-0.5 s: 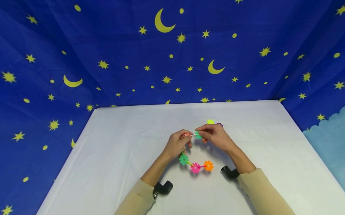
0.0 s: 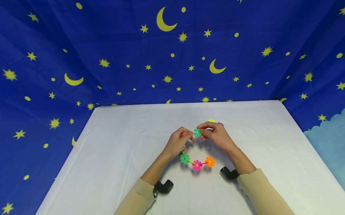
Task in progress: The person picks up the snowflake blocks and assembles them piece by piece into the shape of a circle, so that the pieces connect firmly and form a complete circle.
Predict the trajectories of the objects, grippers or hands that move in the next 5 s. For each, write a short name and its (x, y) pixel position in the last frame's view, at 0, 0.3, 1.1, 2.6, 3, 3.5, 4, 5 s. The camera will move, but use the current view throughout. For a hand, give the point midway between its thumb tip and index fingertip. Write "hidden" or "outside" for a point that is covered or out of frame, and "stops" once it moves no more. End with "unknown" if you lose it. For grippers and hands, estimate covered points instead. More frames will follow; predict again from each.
left hand: (191, 134) (192, 134) (189, 134) (190, 128) stops
right hand: (198, 130) (197, 130) (203, 124) (204, 132) (205, 132) (203, 130) (201, 133) (199, 136)

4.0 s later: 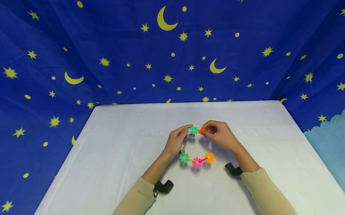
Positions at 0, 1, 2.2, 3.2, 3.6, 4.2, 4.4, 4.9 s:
right hand: (201, 133) (199, 136) (201, 134) (205, 128) (213, 121) stops

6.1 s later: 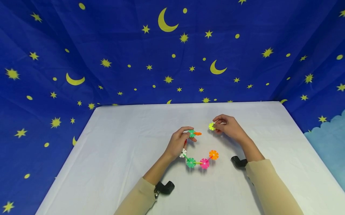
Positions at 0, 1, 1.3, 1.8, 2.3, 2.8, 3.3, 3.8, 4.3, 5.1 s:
neon yellow snowflake block: (212, 127) (207, 134) (206, 135) (205, 136) (205, 137) (205, 136) (206, 136) (206, 136) (205, 136) (202, 134)
right hand: (212, 123) (207, 131) (206, 132) (204, 133) (204, 134) (204, 134) (205, 133) (215, 124) (220, 122) (220, 128)

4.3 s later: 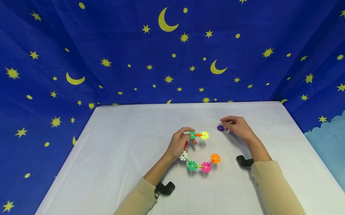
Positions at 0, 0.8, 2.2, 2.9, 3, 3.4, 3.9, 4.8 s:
green snowflake block: (192, 136) (191, 136) (189, 135) (188, 134) (187, 134) (185, 133) (184, 134) (181, 132)
orange snowflake block: (198, 135) (196, 135) (195, 133) (194, 133) (194, 133) (193, 133) (192, 133) (189, 130)
neon yellow snowflake block: (205, 136) (202, 134) (200, 132) (200, 132) (200, 132) (198, 132) (197, 131) (194, 129)
purple snowflake block: (220, 128) (221, 128) (208, 135) (206, 134) (206, 134) (205, 135) (203, 134) (200, 132)
right hand: (220, 122) (220, 128) (209, 138) (206, 138) (205, 138) (204, 138) stops

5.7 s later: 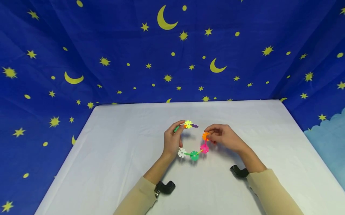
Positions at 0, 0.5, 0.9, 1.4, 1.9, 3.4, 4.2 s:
green snowflake block: (176, 128) (179, 131) (180, 131) (179, 132) (178, 132) (179, 132) (185, 136)
orange snowflake block: (183, 126) (187, 128) (187, 129) (188, 130) (186, 130) (187, 129) (188, 132)
neon yellow snowflake block: (188, 124) (191, 126) (192, 127) (192, 128) (191, 128) (192, 129) (194, 130)
purple snowflake block: (195, 126) (198, 129) (199, 130) (198, 130) stops

